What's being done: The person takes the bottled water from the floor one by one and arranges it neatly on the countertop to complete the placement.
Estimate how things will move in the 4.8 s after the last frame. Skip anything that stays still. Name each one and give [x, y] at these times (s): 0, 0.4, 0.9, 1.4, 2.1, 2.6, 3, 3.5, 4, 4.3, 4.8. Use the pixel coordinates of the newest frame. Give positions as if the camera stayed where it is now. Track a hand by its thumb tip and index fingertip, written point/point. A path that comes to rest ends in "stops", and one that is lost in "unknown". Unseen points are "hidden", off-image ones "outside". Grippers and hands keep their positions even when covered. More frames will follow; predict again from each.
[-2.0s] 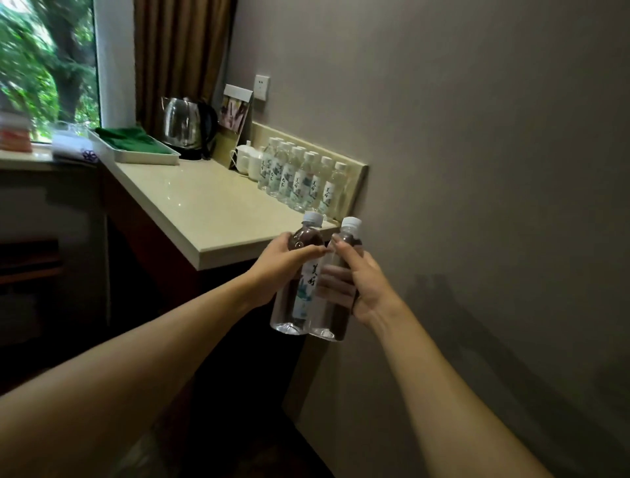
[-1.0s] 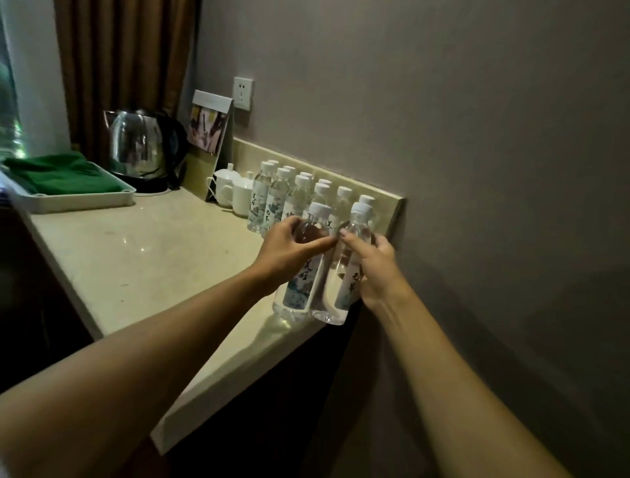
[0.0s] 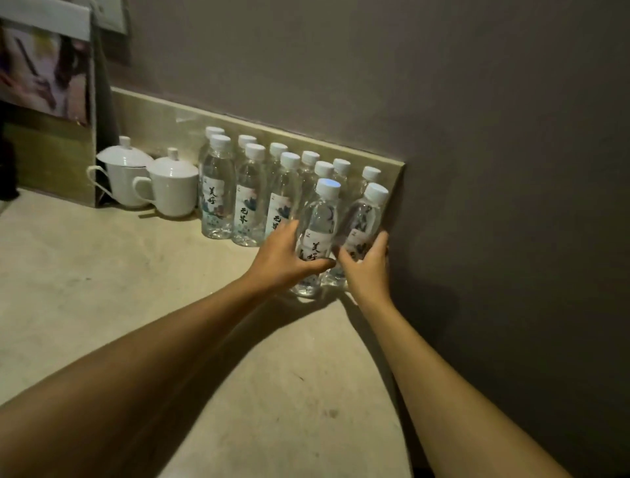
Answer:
water bottle with bluish cap: [316, 239] [315, 239] [287, 225] [277, 221] [221, 207] [200, 199] stops
water bottle with white cap: [357, 237] [345, 229] [344, 220] [345, 219] [348, 219] stops
left hand: [339, 264]/[319, 230] [332, 276]/[315, 239] [298, 262]/[286, 235] [287, 259]/[275, 228] [234, 244]/[216, 217] [213, 235]/[194, 209] [215, 235]/[198, 207] [214, 234]/[198, 206] [215, 234]/[201, 207] [215, 234]/[199, 208] [218, 235]/[196, 210]
right hand: [331, 245]/[366, 228] [326, 264]/[345, 250] [330, 245]/[352, 240] [329, 244]/[351, 238] [328, 246]/[352, 244] [319, 249]/[350, 250] [321, 248]/[352, 248] stops

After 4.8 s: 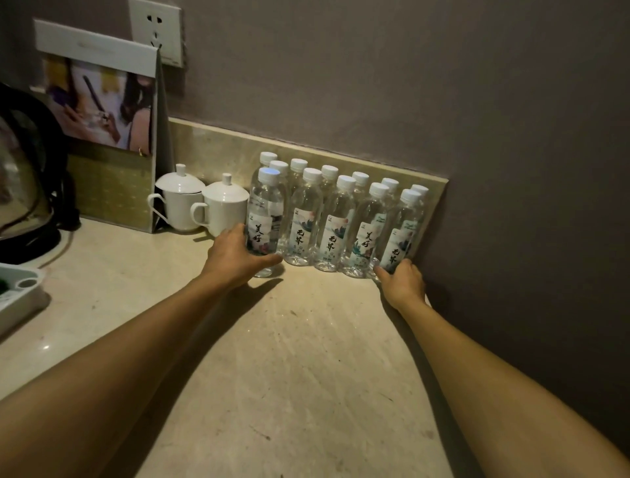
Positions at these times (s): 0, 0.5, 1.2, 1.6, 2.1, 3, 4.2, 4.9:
water bottle with white cap: [399, 237] [400, 236] [383, 229] stops
left hand: [280, 257]/[255, 233] [293, 266]/[274, 271] [554, 320]/[535, 337] outside outside outside outside outside
right hand: [376, 263]/[397, 266] [378, 263]/[406, 264] [593, 334]/[586, 334] outside outside outside outside outside

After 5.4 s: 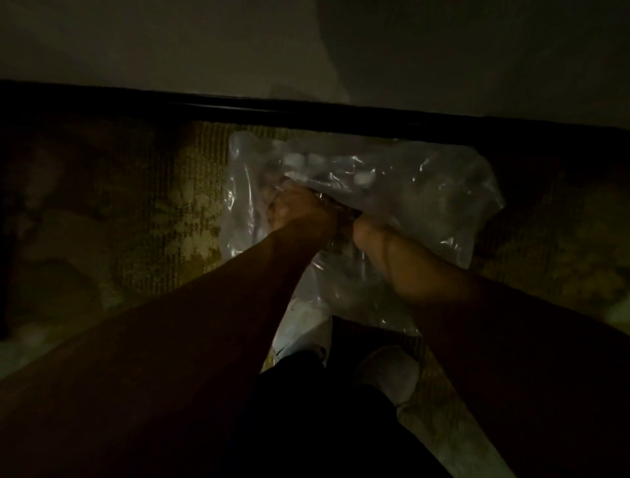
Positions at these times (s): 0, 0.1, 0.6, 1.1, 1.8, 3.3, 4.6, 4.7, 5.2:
water bottle with white cap: hidden hidden [358, 225] [393, 225] [427, 232] hidden hidden hidden hidden
water bottle with white cap: hidden hidden hidden [412, 213] [537, 270] hidden hidden hidden hidden
left hand: [341, 202]/[296, 193] [332, 205]/[300, 193] [363, 225]/[348, 217] [407, 228]/[392, 208] [508, 283]/[419, 19] unknown

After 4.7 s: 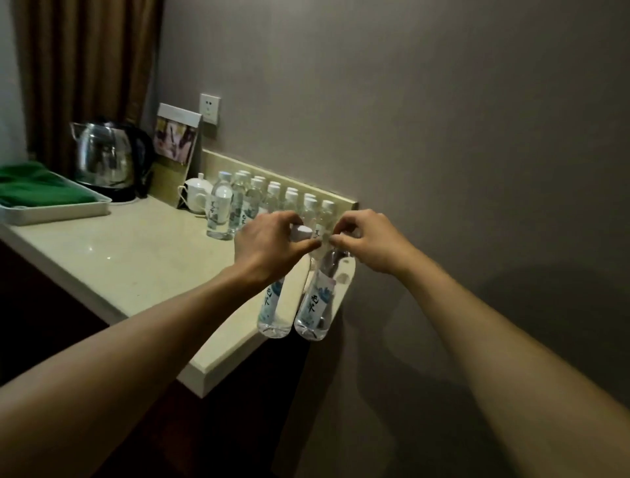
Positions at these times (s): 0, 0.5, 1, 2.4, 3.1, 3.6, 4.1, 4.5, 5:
water bottle with white cap: [283, 288] [240, 245] [228, 225] [239, 219] [245, 217] stops
water bottle with white cap: [323, 291] [269, 242] [247, 221] [256, 222] stops
left hand: [325, 234]/[304, 217] [273, 199]/[256, 189] [252, 187]/[238, 182] [232, 240]/[221, 233] [236, 235]/[226, 230] stops
right hand: [328, 235]/[329, 237] [268, 201]/[269, 201] [249, 187]/[249, 185] [238, 236]/[263, 236] [241, 233]/[266, 234] [241, 233]/[264, 234] stops

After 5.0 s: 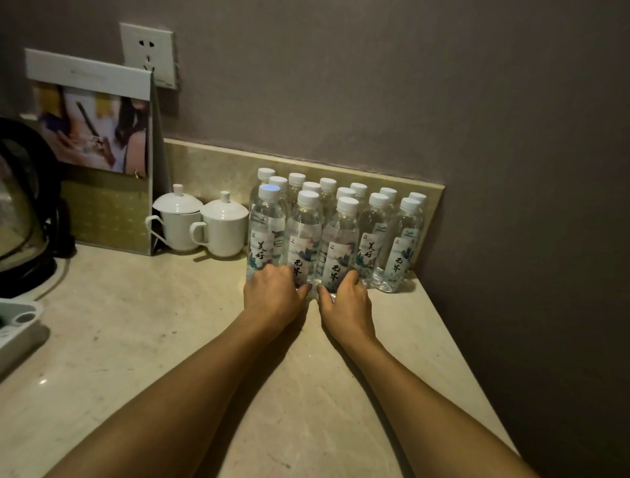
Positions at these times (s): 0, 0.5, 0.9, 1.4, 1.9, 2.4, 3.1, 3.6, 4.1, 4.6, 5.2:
water bottle with bluish cap: [265, 234] [265, 234] [265, 234] [264, 238] [269, 240] [269, 241] [295, 254] hidden hidden hidden hidden
left hand: [310, 279]/[291, 277] [310, 279]/[291, 278] [311, 272]/[281, 281] [274, 272]/[251, 255] [277, 272]/[258, 254] [278, 273]/[259, 256] [417, 282]/[407, 313] outside outside outside outside
right hand: [320, 283]/[344, 271] [322, 282]/[346, 271] [317, 281]/[348, 269] [319, 279]/[352, 268] [321, 280]/[353, 269] [321, 280]/[349, 273] [448, 291]/[461, 279] outside outside outside outside

